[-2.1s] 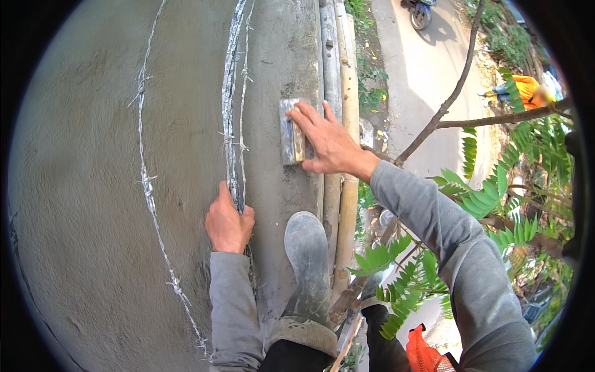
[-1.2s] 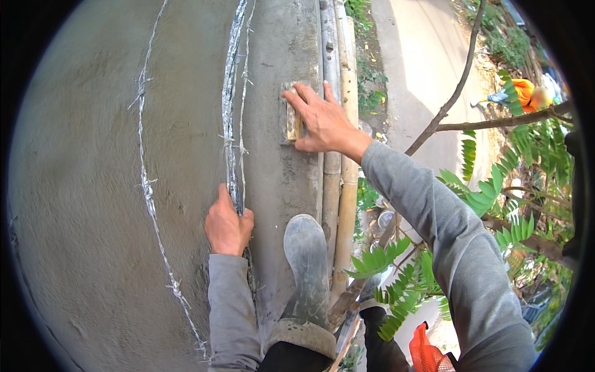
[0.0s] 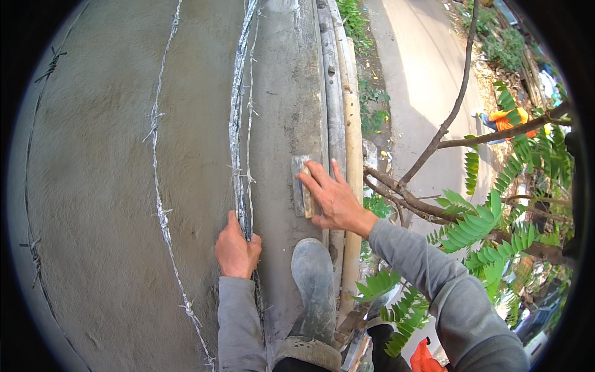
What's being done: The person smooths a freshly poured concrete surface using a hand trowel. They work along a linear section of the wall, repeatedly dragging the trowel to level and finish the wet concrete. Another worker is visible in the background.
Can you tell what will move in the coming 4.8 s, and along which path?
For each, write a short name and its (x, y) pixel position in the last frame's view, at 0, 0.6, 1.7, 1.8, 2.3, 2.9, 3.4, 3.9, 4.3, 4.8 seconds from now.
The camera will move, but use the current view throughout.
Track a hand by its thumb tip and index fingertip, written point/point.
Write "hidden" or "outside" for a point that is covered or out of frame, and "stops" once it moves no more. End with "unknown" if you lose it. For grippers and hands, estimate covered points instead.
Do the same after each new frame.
hand trowel with wooden handle: (305, 186) (307, 185) (390, 274) (395, 265) (357, 247) (298, 105) (283, 50) (285, 30) (272, 19) (272, 19)
left hand: (253, 235)/(238, 220) (254, 233)/(235, 216) (387, 285)/(379, 264) (395, 280)/(383, 256) (358, 261)/(345, 253) (303, 115)/(289, 112) (289, 55)/(276, 53) (291, 34)/(281, 32) (286, 28)/(268, 16) (284, 38)/(277, 17)
right hand: (316, 220)/(302, 175) (316, 215)/(305, 174) (379, 302)/(404, 254) (383, 293)/(408, 245) (462, 225)/(483, 189) (535, 94)/(531, 107) (534, 110)/(535, 114) (538, 117)/(538, 122) (538, 114)/(537, 122) (537, 121)/(536, 121)

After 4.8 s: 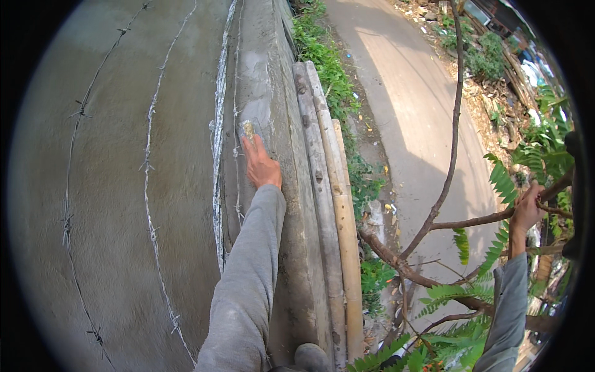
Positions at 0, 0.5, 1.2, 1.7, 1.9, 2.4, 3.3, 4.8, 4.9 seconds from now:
hand trowel with wooden handle: (250, 136) (251, 136) (251, 125) (276, 146) (262, 116) (254, 110) (257, 123) (283, 136) (282, 130)
left hand: (265, 155)/(254, 133) (255, 141)/(249, 137) (249, 126)/(246, 126) (276, 148)/(267, 145) (264, 120)/(256, 118) (256, 110)/(255, 109) (260, 126)/(253, 120) (282, 141)/(273, 130) (281, 133)/(273, 122)

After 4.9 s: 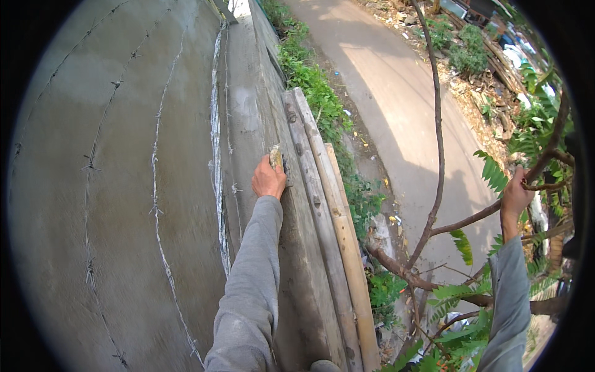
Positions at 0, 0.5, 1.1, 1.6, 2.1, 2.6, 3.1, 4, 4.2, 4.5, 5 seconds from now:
hand trowel with wooden handle: (277, 162) (289, 224) (277, 180) (297, 269) (299, 281) (314, 337) (312, 328) (314, 334) stops
left hand: (276, 165)/(268, 155) (290, 232)/(278, 218) (279, 183)/(268, 176) (299, 277)/(288, 264) (299, 287)/(289, 273) (311, 339)/(300, 328) (310, 327)/(297, 319) outside outside outside outside
right hand: (518, 170)/(517, 175) (527, 169)/(524, 167) (526, 166)/(524, 163) (523, 158)/(520, 155) (514, 146)/(512, 154) (507, 136)/(508, 141) (494, 193)/(512, 158) (527, 302)/(546, 293) (527, 302)/(546, 293) (526, 301)/(543, 292) (524, 299)/(543, 287)

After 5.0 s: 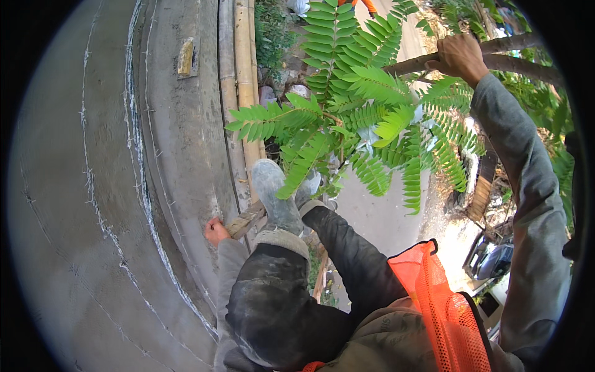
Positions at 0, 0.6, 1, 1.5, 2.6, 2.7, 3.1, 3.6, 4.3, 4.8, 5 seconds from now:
hand trowel with wooden handle: (187, 57) (187, 57) (187, 57) (191, 57) (172, 118) (174, 125) (174, 109) (174, 128) (172, 152) (173, 158) (174, 157)
left hand: (216, 218)/(218, 219) (224, 221)/(224, 222) (226, 223)/(227, 225) (231, 221)/(231, 224) stops
right hand: (429, 66)/(452, 60) (434, 60)/(451, 51) (244, 95)/(239, 80) (192, 74)/(190, 37) (181, 142)/(171, 101) (182, 149)/(171, 108) (181, 133)/(173, 93) (181, 150)/(172, 109) (181, 173)/(171, 140) (191, 175)/(165, 142) (191, 172)/(164, 143)

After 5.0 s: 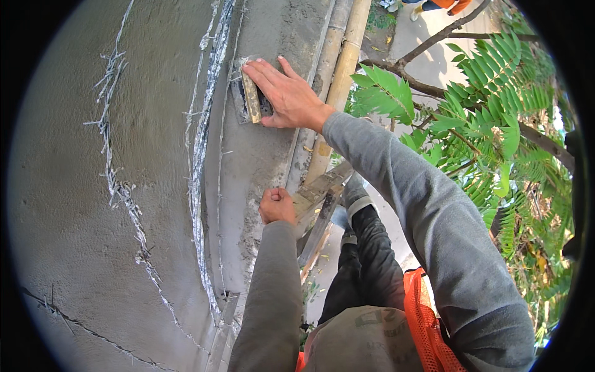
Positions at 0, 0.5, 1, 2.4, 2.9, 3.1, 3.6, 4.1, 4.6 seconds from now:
hand trowel with wooden handle: (250, 91) (248, 92) (246, 95) (239, 121) (237, 98) (226, 139) (239, 106) (235, 50) (226, 176)
left hand: (281, 189)/(280, 194) (282, 188)/(280, 194) (281, 183)/(278, 188) (220, 225)/(211, 210) (221, 233)/(209, 215) (219, 234)/(207, 216) (215, 238)/(204, 219) stops
right hand: (263, 119)/(246, 68) (256, 122)/(246, 66) (257, 113)/(246, 64) (248, 143)/(242, 92) (243, 123)/(246, 68) (238, 151)/(231, 99) (249, 127)/(242, 71) (237, 73)/(241, 20) (234, 194)/(222, 152)

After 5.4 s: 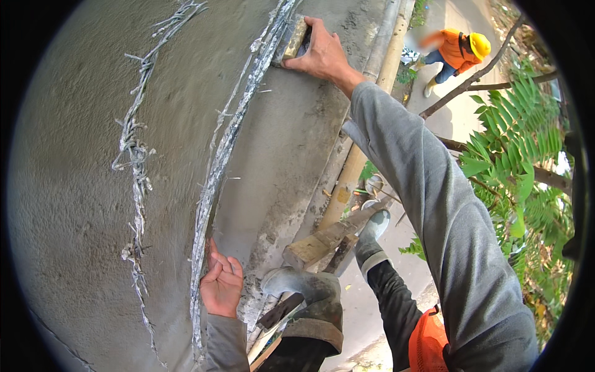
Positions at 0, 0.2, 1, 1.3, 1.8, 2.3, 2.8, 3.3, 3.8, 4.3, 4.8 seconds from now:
hand trowel with wooden handle: (294, 41) (271, 94) (240, 187) (248, 163) (265, 116) (274, 150) (270, 150) (299, 135) (307, 128) (317, 140) (298, 160)
right hand: (283, 65)/(304, 20) (265, 123)/(281, 70) (235, 209)/(246, 166) (245, 194)/(252, 145) (251, 150)/(278, 102) (273, 177)/(281, 132) (274, 179)/(275, 129) (286, 163)/(302, 111) (301, 166)/(321, 113) (307, 165)/(323, 113) (293, 187)/(307, 135)

